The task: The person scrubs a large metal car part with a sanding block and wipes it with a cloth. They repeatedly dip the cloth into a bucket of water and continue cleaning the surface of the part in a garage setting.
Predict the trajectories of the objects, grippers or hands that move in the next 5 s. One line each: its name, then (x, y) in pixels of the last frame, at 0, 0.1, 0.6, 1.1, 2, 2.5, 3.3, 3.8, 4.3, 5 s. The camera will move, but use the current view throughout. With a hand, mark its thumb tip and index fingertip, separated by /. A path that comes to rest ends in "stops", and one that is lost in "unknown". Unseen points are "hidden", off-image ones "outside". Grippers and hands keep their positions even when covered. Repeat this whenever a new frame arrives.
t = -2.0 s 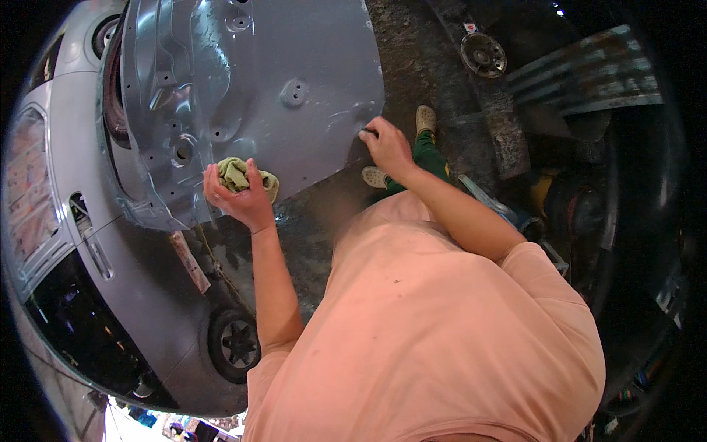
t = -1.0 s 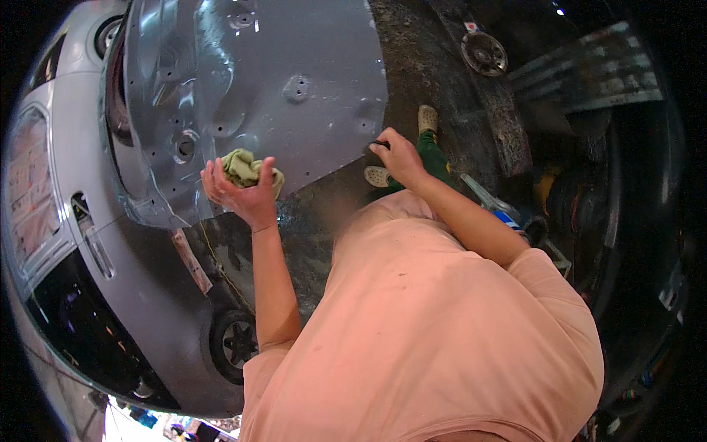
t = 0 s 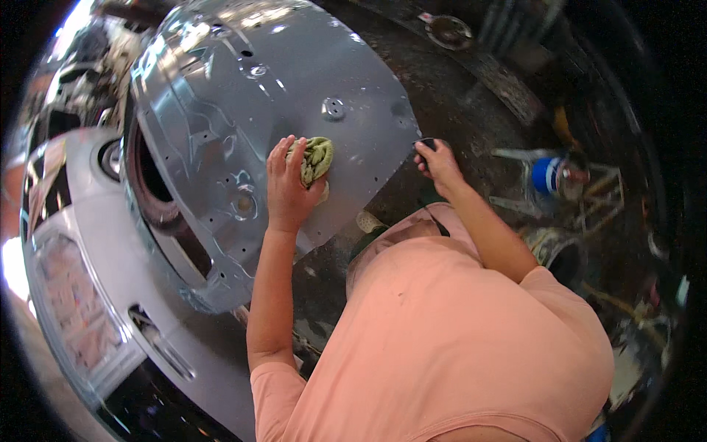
light green cloth: (315, 160) (321, 159) (317, 162) (319, 160) (322, 159) (322, 162) (222, 188) (230, 222) (245, 227) (256, 224)
small black sanding block: (425, 146) (419, 151) (425, 140) (427, 138) (379, 197) (333, 235) (300, 217) (323, 152) (322, 131) (304, 111)
left hand: (316, 172)/(302, 137) (321, 173)/(310, 139) (320, 170)/(308, 141) (321, 172)/(311, 142) (326, 171)/(315, 141) (325, 170)/(315, 141) (219, 199)/(207, 171) (229, 235)/(218, 207) (244, 238)/(233, 211) (257, 235)/(244, 209)
right hand: (416, 144)/(419, 147) (411, 148)/(413, 152) (412, 139)/(415, 144) (414, 134)/(415, 141) (364, 193)/(372, 198) (319, 233)/(335, 232) (306, 220)/(307, 217) (312, 160)/(323, 154) (315, 138)/(328, 135) (294, 119)/(305, 110)

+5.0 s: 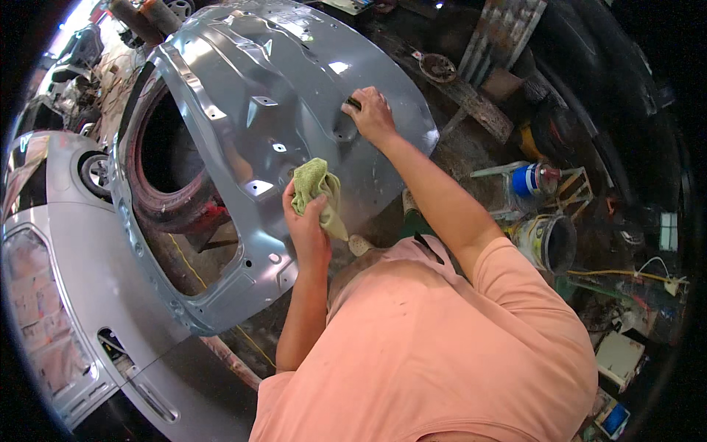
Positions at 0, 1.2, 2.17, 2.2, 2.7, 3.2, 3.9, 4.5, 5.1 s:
light green cloth: (317, 191) (333, 107) (355, 65) (355, 66) (305, 72) (302, 71) (302, 72) (300, 67) (298, 62)
small black sanding block: (353, 104) (322, 68) (343, 68) (344, 68) (354, 68) (392, 80) (351, 42) (423, 119) (462, 190)
left hand: (322, 199)/(302, 178) (348, 120)/(326, 95) (354, 58)/(343, 55) (354, 58)/(343, 56) (307, 71)/(294, 55) (306, 74)/(293, 56) (307, 77)/(293, 58) (305, 67)/(292, 53) (303, 65)/(290, 45)
right hand: (344, 109)/(353, 104) (318, 73)/(323, 64) (347, 69)/(344, 67) (349, 70)/(345, 68) (353, 72)/(354, 65) (384, 83)/(391, 78) (345, 43)/(351, 44) (416, 116)/(415, 121) (457, 186)/(458, 186)

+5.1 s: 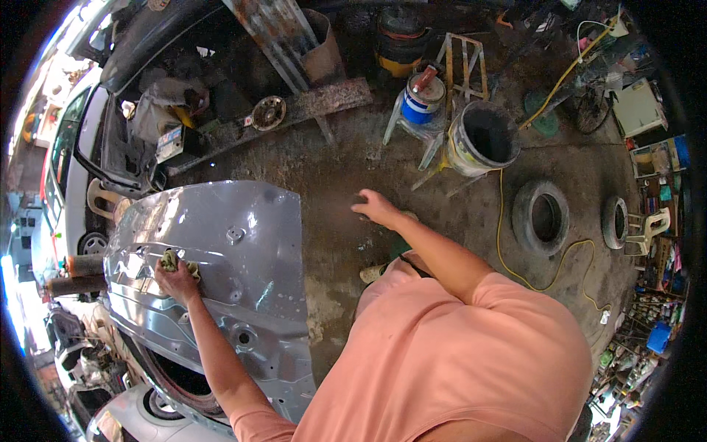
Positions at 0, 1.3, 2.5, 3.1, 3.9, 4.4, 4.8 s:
light green cloth: (173, 263) (391, 310) (416, 376) (409, 375) (384, 291) (390, 289) (385, 293)
left hand: (178, 261)/(158, 260) (382, 313)/(375, 311) (403, 380)/(401, 376) (398, 379)/(396, 374) (369, 290)/(373, 283) (377, 289)/(381, 281) (369, 297)/(375, 289)
right hand: (352, 206)/(356, 200) (459, 133)/(456, 131) (266, 307)/(250, 287) (276, 300)/(259, 276) (470, 117)/(466, 117) (460, 112)/(456, 114) (208, 215)/(207, 228)

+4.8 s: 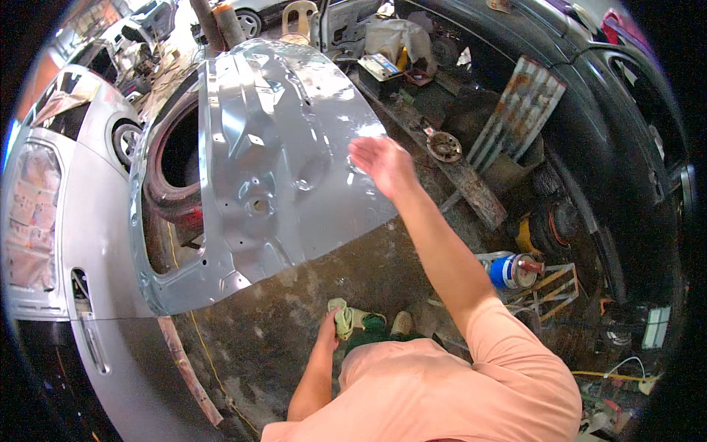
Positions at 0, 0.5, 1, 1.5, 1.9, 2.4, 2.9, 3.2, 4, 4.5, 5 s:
light green cloth: (346, 318) (312, 370) (330, 367) (335, 371) (330, 320) (461, 285) (510, 335) (520, 333) (556, 326) (423, 167) (313, 105)
left hand: (337, 306)/(344, 308) (304, 360)/(308, 359) (322, 359)/(328, 357) (326, 366)/(329, 365) (322, 306)/(330, 307) (452, 305)/(451, 283) (409, 341)/(407, 334) (380, 361)/(376, 355) (510, 311)/(504, 301) (412, 160)/(436, 154) (312, 104)/(297, 98)
right hand: (377, 137)/(364, 139) (329, 132)/(339, 120) (302, 119)/(308, 107) (365, 133)/(379, 124) (390, 197)/(406, 192) (469, 284)/(457, 280) (510, 324)/(517, 327) (490, 316)/(499, 310) (566, 315)/(567, 313) (445, 187)/(454, 164) (487, 219)/(488, 216)

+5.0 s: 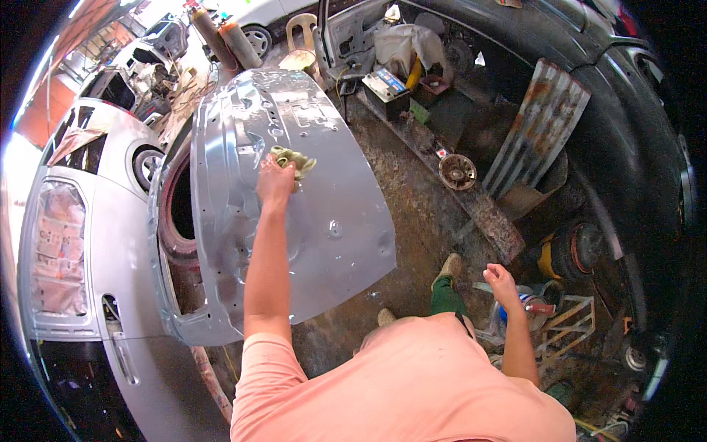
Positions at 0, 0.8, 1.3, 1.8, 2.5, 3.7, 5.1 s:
light green cloth: (293, 162) (311, 202) (277, 131) (263, 96) (282, 88) (329, 142) (322, 338)
left hand: (291, 163)/(277, 156) (325, 217)/(308, 202) (283, 141)/(280, 128) (266, 97)/(262, 93) (283, 86)/(278, 83) (344, 151)/(349, 141) (334, 343)/(323, 335)
right hand: (485, 273)/(488, 266) (517, 248)/(518, 247) (511, 217)/(511, 219) (503, 177)/(504, 182) (499, 184)/(499, 188) (524, 220)/(523, 222) (462, 190)/(457, 189)

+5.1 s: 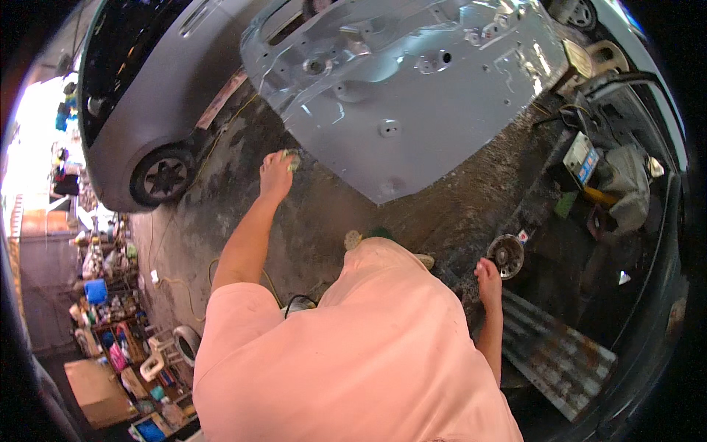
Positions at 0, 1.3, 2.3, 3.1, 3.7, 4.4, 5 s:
light green cloth: (291, 159) (192, 168) (193, 120) (204, 103) (184, 87) (261, 157) (310, 163)
left hand: (290, 171)/(294, 158) (159, 177)/(166, 171) (191, 116)/(200, 114) (208, 96)/(216, 96) (177, 87)/(186, 97) (259, 171)/(267, 172) (303, 174)/(311, 163)
right hand: (480, 266)/(481, 260) (219, 152)/(217, 145) (193, 121)/(189, 121) (199, 102)/(203, 98) (183, 75)/(190, 71) (261, 142)/(269, 141) (296, 163)/(321, 177)

